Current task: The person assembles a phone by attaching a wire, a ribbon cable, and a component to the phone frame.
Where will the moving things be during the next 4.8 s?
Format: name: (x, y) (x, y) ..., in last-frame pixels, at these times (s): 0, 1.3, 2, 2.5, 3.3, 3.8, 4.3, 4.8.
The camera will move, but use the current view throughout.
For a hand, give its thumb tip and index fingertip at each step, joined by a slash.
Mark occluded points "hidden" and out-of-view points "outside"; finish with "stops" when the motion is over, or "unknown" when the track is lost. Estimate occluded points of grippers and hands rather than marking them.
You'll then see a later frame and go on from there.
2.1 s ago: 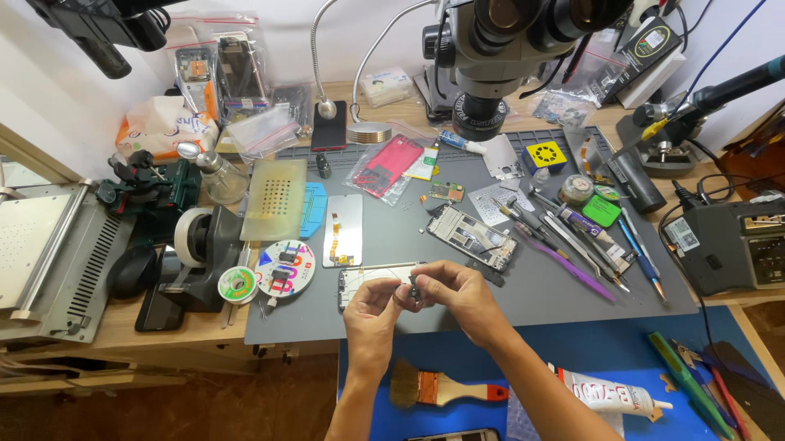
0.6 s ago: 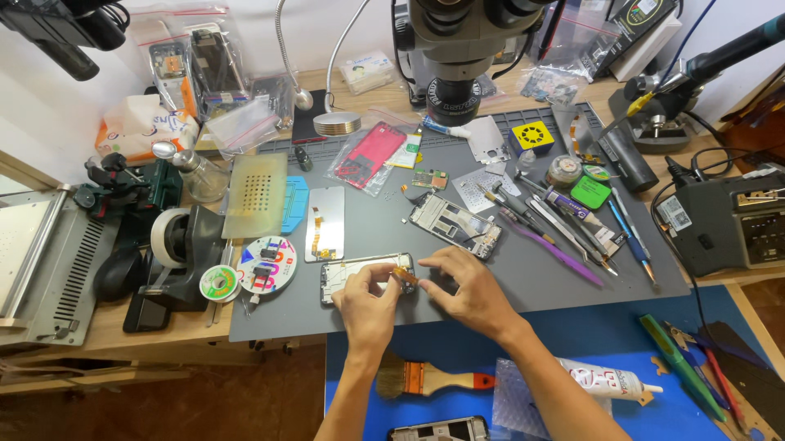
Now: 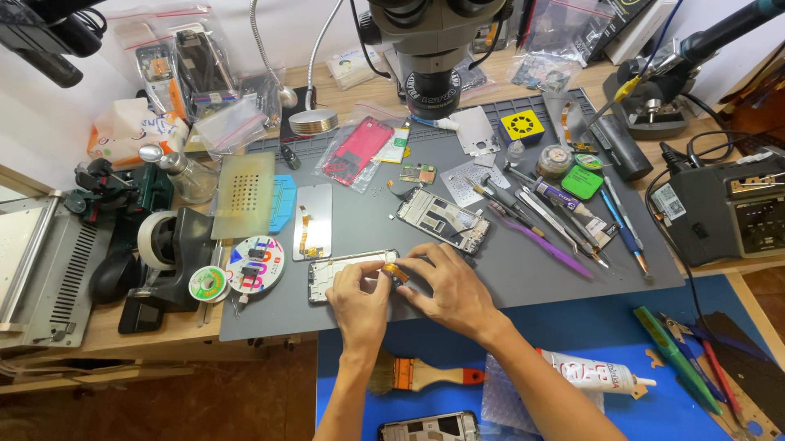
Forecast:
left hand: (385, 271)/(384, 268) (386, 271)/(380, 260) (369, 296)/(373, 285) (375, 301)/(385, 285) (373, 300)/(378, 288) (376, 296)/(374, 283) (377, 283)/(379, 272) (376, 283)/(379, 273)
right hand: (400, 288)/(401, 265) (402, 289)/(401, 277) (409, 291)/(392, 279) (410, 294)/(395, 282) (408, 277)/(396, 259) (403, 269)/(392, 264) (394, 275)/(394, 268) (394, 274)/(395, 267)

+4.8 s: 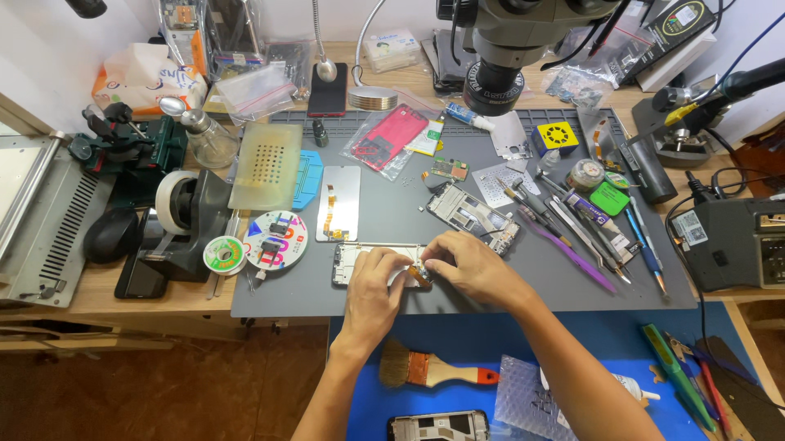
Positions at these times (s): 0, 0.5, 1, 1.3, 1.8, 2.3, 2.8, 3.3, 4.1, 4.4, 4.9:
silver phone frame with black rim: (381, 266) (381, 266) (381, 266) (381, 266) (381, 266) (381, 266) (381, 266) (381, 266) (379, 266) (399, 254) (418, 256)
small circuit board with orange ribbon cable and wire: (418, 273) (419, 272) (418, 272) (420, 272) (420, 273) (422, 272) (420, 271) (423, 260) (413, 268) (432, 279) (418, 294)
left hand: (405, 273)/(410, 263) (404, 272)/(411, 260) (404, 273)/(407, 258) (420, 288)/(413, 258) (418, 288)/(401, 266) (419, 293)/(424, 283) (437, 314)/(426, 283) (444, 312)/(429, 282) (448, 314)/(429, 283) (454, 323)/(435, 292) (437, 327)/(408, 294)
right hand: (426, 266)/(426, 259) (424, 267)/(424, 259) (425, 268)/(425, 259) (425, 269)/(424, 262) (420, 268)/(429, 271) (426, 269)/(429, 265) (443, 285)/(435, 276) (449, 269)/(433, 253) (394, 246)/(399, 245) (426, 243)/(432, 248) (440, 262)/(443, 272)

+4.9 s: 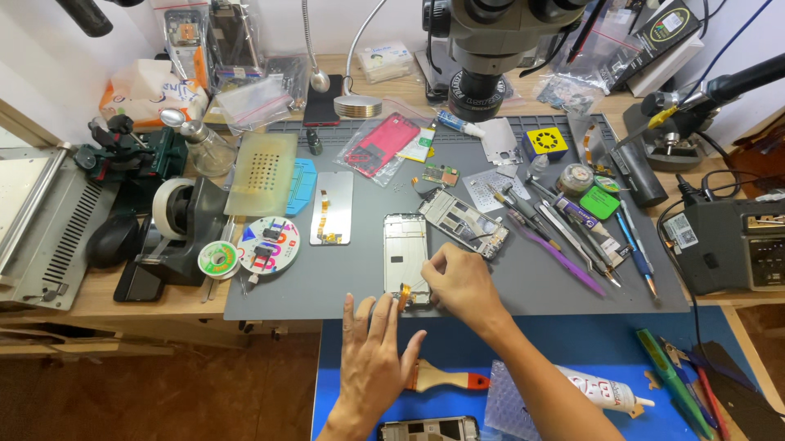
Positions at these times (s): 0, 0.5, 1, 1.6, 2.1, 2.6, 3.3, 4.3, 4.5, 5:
left hand: (425, 330)/(396, 297) (411, 331)/(390, 301) (403, 330)/(391, 299) (402, 326)/(394, 303) (411, 322)/(398, 295) (421, 325)/(406, 290) (429, 329)/(417, 291) stops
right hand: (428, 266)/(431, 276) (415, 267)/(422, 280) (404, 291)/(407, 285) (422, 286)/(415, 296) (425, 294)/(416, 293) (434, 290)/(428, 289) (435, 277)/(424, 283) (421, 281)/(424, 287) (418, 272)/(424, 279) (414, 245)/(423, 256)

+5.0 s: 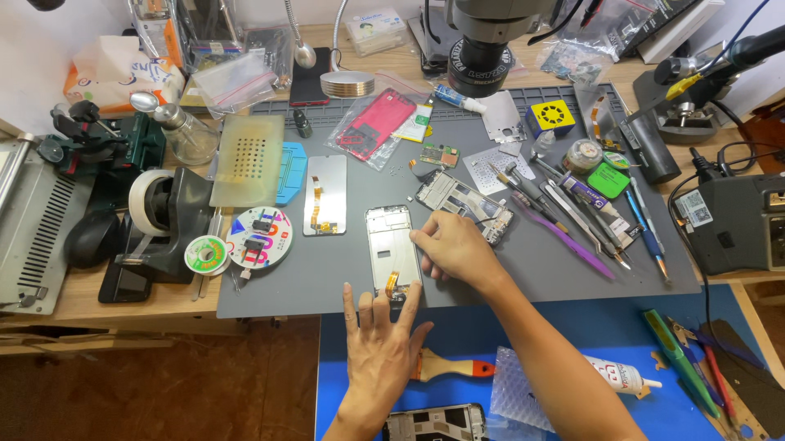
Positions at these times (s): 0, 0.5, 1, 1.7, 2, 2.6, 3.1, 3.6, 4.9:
left hand: (428, 320)/(416, 282) (429, 322)/(417, 284) (425, 323)/(419, 285) (387, 327)/(387, 314) (387, 320)/(394, 298) (389, 310)/(383, 291) (392, 304)/(387, 296) stops
right hand: (414, 235)/(423, 245) (410, 226)/(421, 237) (441, 266)/(433, 263) (430, 297)/(428, 285) (423, 303)/(425, 292) (407, 305)/(406, 292) (406, 306)/(405, 294) (406, 302)/(408, 292) (404, 302)/(409, 288)

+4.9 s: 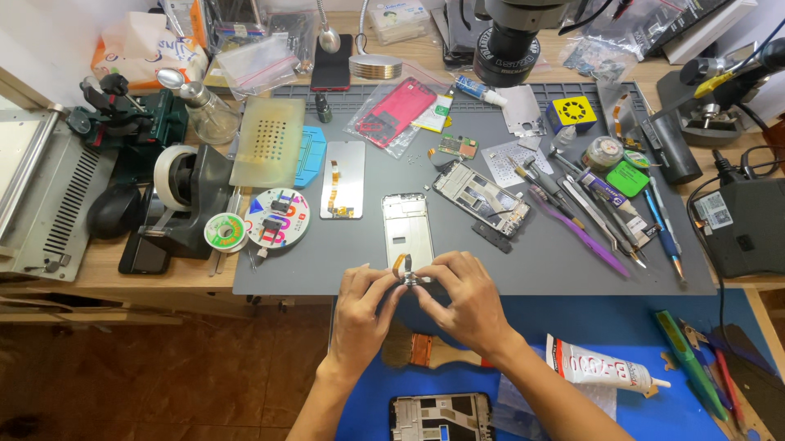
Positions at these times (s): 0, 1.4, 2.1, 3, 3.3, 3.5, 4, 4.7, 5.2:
silver phone frame with black rim: (408, 240) (408, 240) (408, 240) (408, 240) (408, 244) (411, 244) (409, 246) (398, 260) (397, 262)
small circuit board with orange ribbon cable and wire: (407, 274) (408, 275) (410, 279) (408, 280) (410, 279) (426, 280) (439, 272) stops
left hand: (401, 288)/(402, 275) (401, 289)/(400, 280) (400, 297)/(401, 285) (393, 297)/(396, 278) (391, 294)/(385, 272) (394, 306)/(401, 279) (384, 292)/(391, 276) (423, 287)/(420, 271) (434, 288)/(430, 226)
right hand: (415, 287)/(421, 273) (417, 285)/(418, 276) (432, 295)/(419, 278) (426, 296)/(415, 283) (428, 295)/(437, 257) (419, 303)/(442, 250) (418, 285)/(447, 230) (454, 279)/(454, 267) (468, 271)/(463, 264)

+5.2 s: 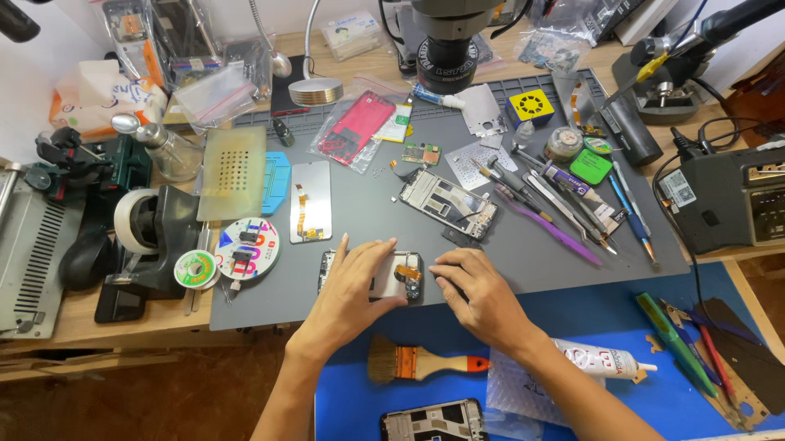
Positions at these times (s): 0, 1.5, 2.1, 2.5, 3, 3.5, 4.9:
silver phone frame with black rim: (370, 277) (332, 257) (352, 263) (371, 271) stops
small circuit board with orange ribbon cable and wire: (410, 279) (344, 260) (371, 265) (412, 272) (413, 272) (411, 274) (406, 270)
black plastic speaker module: (461, 240) (461, 240) (461, 240) (460, 243) (450, 257) (453, 262) (411, 265)
left hand: (408, 300)/(396, 239) (338, 284)/(327, 252) (365, 288)/(336, 259) (409, 290)/(389, 250) (416, 294)/(402, 246) (399, 277)/(406, 246) (398, 272)/(397, 271)
right hand: (439, 279)/(434, 272) (445, 270)/(434, 254) (490, 247)/(486, 231) (470, 256)/(481, 250) (464, 278)/(471, 280) (459, 249)/(454, 237) (412, 289)/(401, 244)

